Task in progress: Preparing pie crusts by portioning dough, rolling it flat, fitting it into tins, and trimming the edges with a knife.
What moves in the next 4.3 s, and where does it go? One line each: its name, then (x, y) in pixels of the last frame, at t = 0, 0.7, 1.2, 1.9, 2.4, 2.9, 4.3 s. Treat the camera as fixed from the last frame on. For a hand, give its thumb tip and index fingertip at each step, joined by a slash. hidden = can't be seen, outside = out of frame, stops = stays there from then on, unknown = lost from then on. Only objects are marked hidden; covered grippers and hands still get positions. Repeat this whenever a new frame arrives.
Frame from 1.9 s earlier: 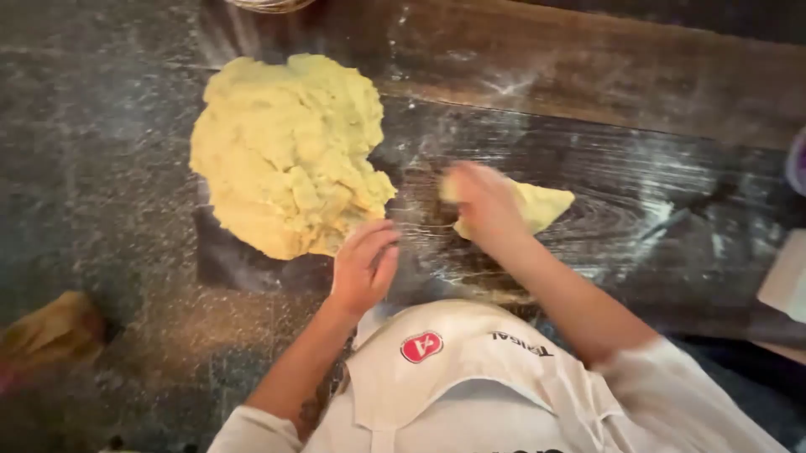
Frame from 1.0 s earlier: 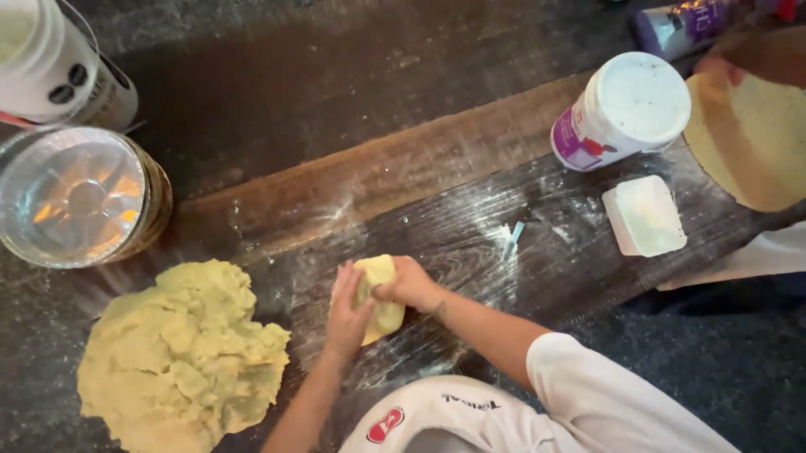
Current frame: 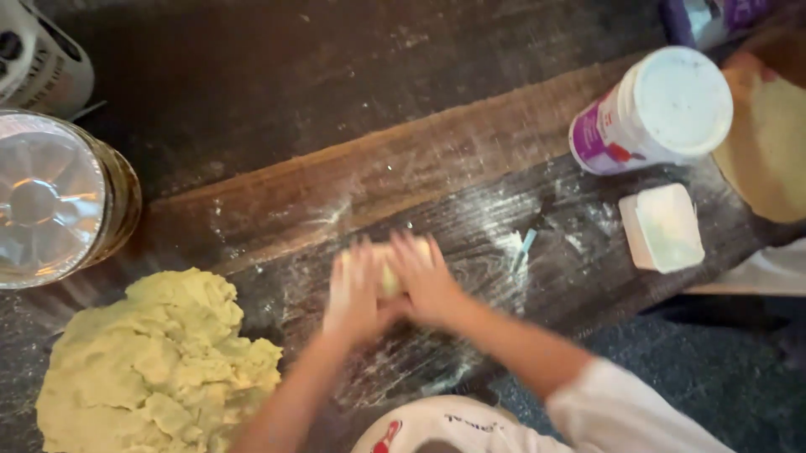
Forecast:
small portion of yellow dough: (385, 267) (394, 288) (393, 257) (400, 281) (408, 296) (437, 360) (360, 220)
left hand: (412, 308)/(380, 253) (417, 374)/(401, 311) (402, 275)/(378, 230) (369, 292)/(390, 286) (430, 281)/(405, 255) (439, 368)/(437, 342) unknown
right hand: (387, 302)/(386, 252) (417, 358)/(410, 304) (400, 264)/(397, 221) (358, 281)/(360, 242) (646, 211)/(640, 205) (517, 258)/(507, 255) (338, 184)/(345, 152)

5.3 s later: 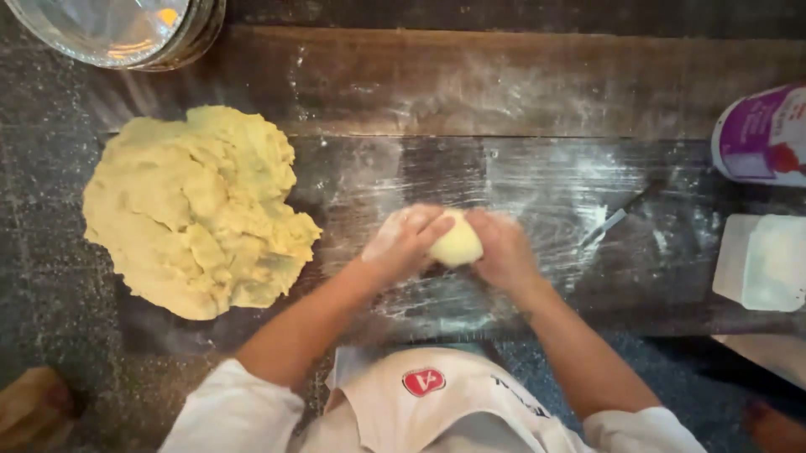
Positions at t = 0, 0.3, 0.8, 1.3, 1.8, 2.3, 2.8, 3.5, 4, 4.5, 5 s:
small portion of yellow dough: (455, 239) (445, 229) (454, 180) (450, 141) (490, 189) (447, 208) (454, 237) (447, 258) (446, 241) (440, 235) (436, 243)
left hand: (445, 250)/(453, 210) (446, 302)/(441, 248) (467, 205)/(461, 148) (476, 118)/(470, 77) (474, 215)/(450, 176) (439, 139)/(433, 116) (459, 260)/(455, 213) (444, 330)/(454, 278) (447, 268)/(445, 209) (429, 301)/(440, 243) (447, 297)/(443, 222)
right hand: (458, 248)/(462, 208) (447, 290)/(459, 248) (455, 208)/(468, 153) (475, 121)/(481, 81) (532, 117)/(491, 141) (435, 160)/(439, 141) (453, 250)/(462, 213) (442, 321)/(455, 271) (449, 258)/(456, 208) (452, 290)/(452, 240) (428, 274)/(447, 214)

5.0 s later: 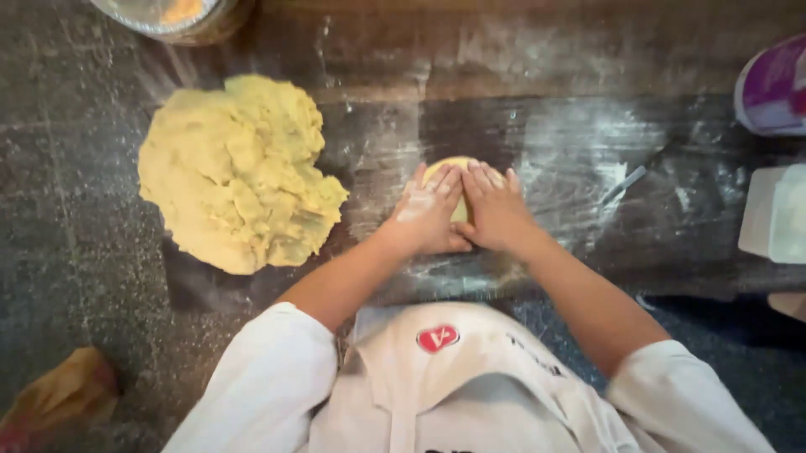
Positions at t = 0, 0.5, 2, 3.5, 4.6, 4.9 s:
small portion of yellow dough: (457, 191) (458, 200) (430, 267) (505, 147) (497, 160) (508, 162)
left hand: (468, 243)/(463, 170) (439, 222)/(429, 176) (405, 246)/(420, 223) (546, 194)/(555, 135) (470, 119)/(464, 111) (517, 139)/(497, 127)
right hand: (449, 222)/(467, 163) (476, 213)/(493, 171) outside (552, 167)/(556, 135) outside (580, 170)/(574, 166)

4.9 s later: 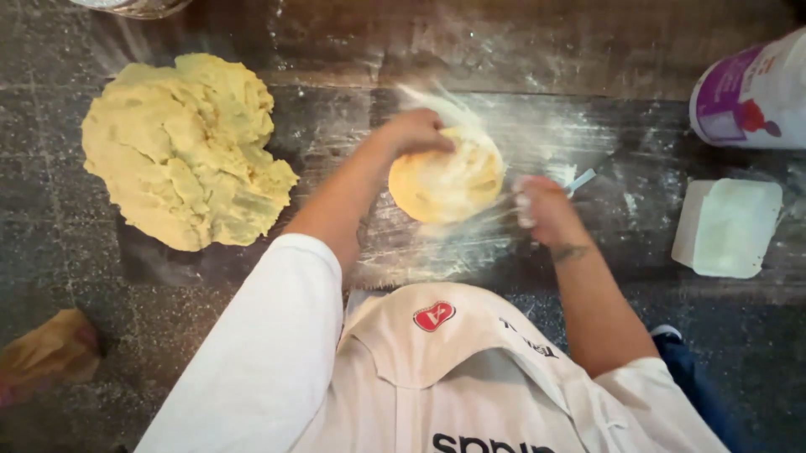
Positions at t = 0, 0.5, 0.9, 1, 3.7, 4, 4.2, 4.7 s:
small portion of yellow dough: (446, 175) (454, 189) (452, 170) (450, 186) (460, 174) stops
wooden rolling pin: hidden hidden hidden hidden hidden outside (551, 124) (469, 183)
left hand: (456, 153)/(442, 139) (449, 180)/(443, 158) (441, 179)/(426, 159) (438, 185)/(425, 164) (486, 217)/(497, 167) (432, 169)/(418, 136) (290, 135)/(307, 121) (338, 161)/(338, 164)
right hand: (525, 185)/(521, 180) (498, 137)/(484, 125) (479, 189)/(483, 157) (479, 197)/(485, 163) unknown

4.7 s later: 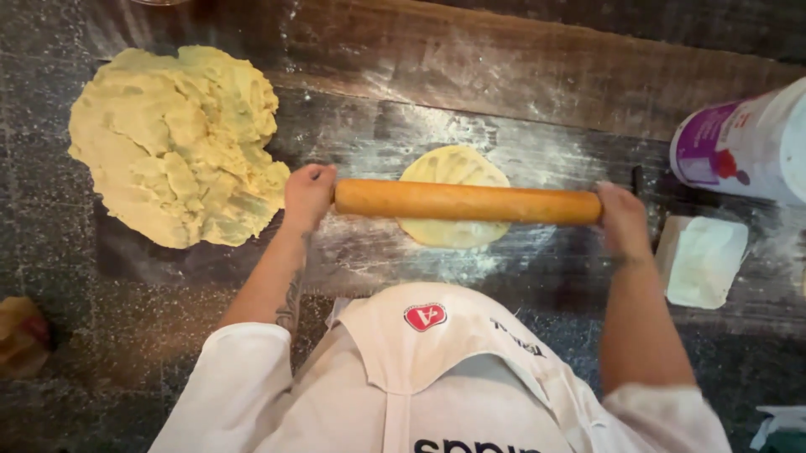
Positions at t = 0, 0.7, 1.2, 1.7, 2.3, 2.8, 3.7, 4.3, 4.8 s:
wooden rolling pin: (466, 203) (452, 204) (457, 167) (449, 217) (444, 262) (457, 181) (457, 184) (466, 151) (449, 247)
left hand: (338, 170)/(336, 173) (312, 157)/(308, 179) (321, 116)/(314, 129) (313, 175)/(310, 187) (310, 226)/(304, 241) (315, 132)/(308, 144) (315, 134)/(311, 146) (319, 100)/(314, 126) (312, 199)/(307, 216)
right hand: (595, 183)/(594, 187) (586, 198)/(585, 202) (594, 165)/(594, 169) (581, 210)/(583, 215) (566, 260)/(566, 269) (583, 179)/(584, 185) (586, 191)/(583, 194) (598, 153)/(599, 157) (569, 249)/(571, 254)

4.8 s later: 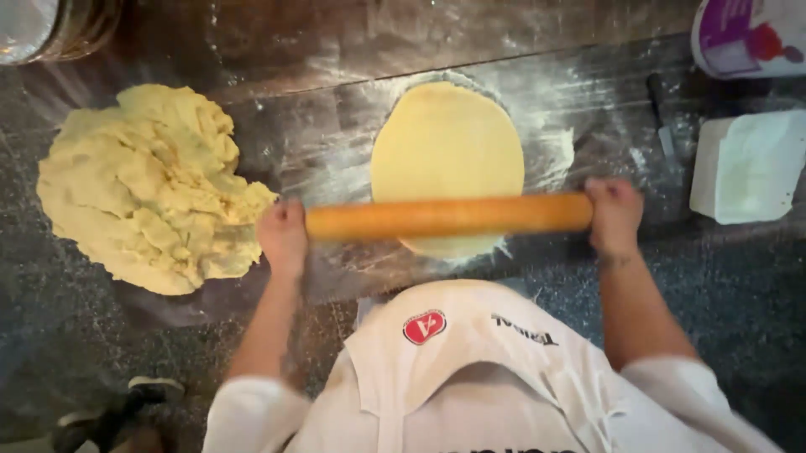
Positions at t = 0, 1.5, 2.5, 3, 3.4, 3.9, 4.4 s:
small portion of yellow dough: (447, 170) (444, 165) (442, 176) (412, 135) (425, 164) stops
wooden rolling pin: (448, 216) (588, 61) (628, 117) (628, 117) (628, 117) (552, 84) (433, 180)
left hand: (295, 204)/(297, 221) (442, 82)/(431, 62) (435, 112)/(439, 104) (358, 161)/(355, 152) (374, 180)/(369, 176) (336, 188)/(327, 181) (276, 156)/(281, 157)
right hand: (586, 182)/(590, 187) (583, 152)/(613, 114) (477, 225)/(483, 212) (479, 140)/(483, 132) (509, 156)/(519, 142) (563, 188)/(588, 141) (564, 188)/(573, 180)

